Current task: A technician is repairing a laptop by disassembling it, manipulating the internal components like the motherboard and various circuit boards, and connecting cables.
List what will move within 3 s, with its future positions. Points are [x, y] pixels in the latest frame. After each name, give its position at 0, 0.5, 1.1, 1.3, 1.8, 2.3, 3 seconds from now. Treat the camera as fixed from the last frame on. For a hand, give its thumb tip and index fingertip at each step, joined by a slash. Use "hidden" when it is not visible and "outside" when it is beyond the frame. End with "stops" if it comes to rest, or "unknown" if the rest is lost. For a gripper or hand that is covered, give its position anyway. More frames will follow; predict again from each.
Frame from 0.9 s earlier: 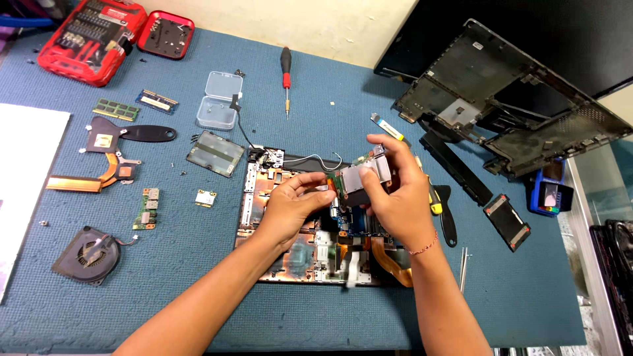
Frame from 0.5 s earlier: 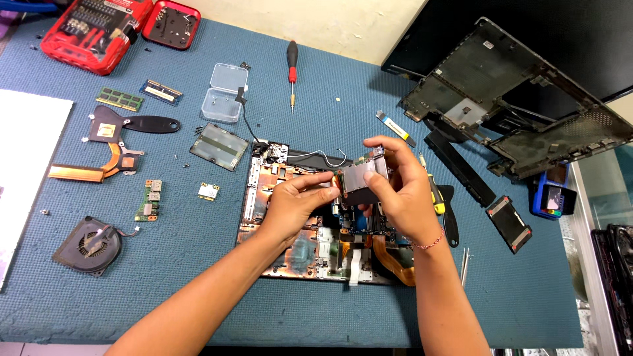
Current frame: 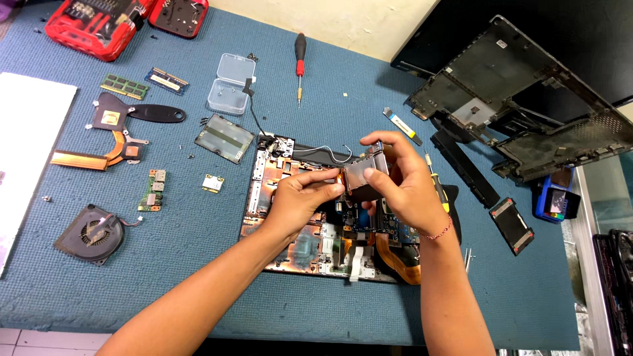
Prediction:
green circuit board with metal card cage: [365, 173] [372, 176] [377, 193] [386, 197] [376, 184] [373, 189] [366, 190]
left hand: [341, 188]/[337, 169] [343, 191]/[338, 169] [347, 194]/[339, 173] [348, 194]/[340, 173] [341, 184]/[334, 164] [343, 189]/[336, 167] [329, 183]/[335, 161]
right hand: [370, 172]/[364, 142] [383, 173]/[379, 145] [384, 204]/[391, 183] [411, 209]/[412, 187] [397, 192]/[390, 174] [369, 196]/[372, 173] [360, 214]/[368, 177]

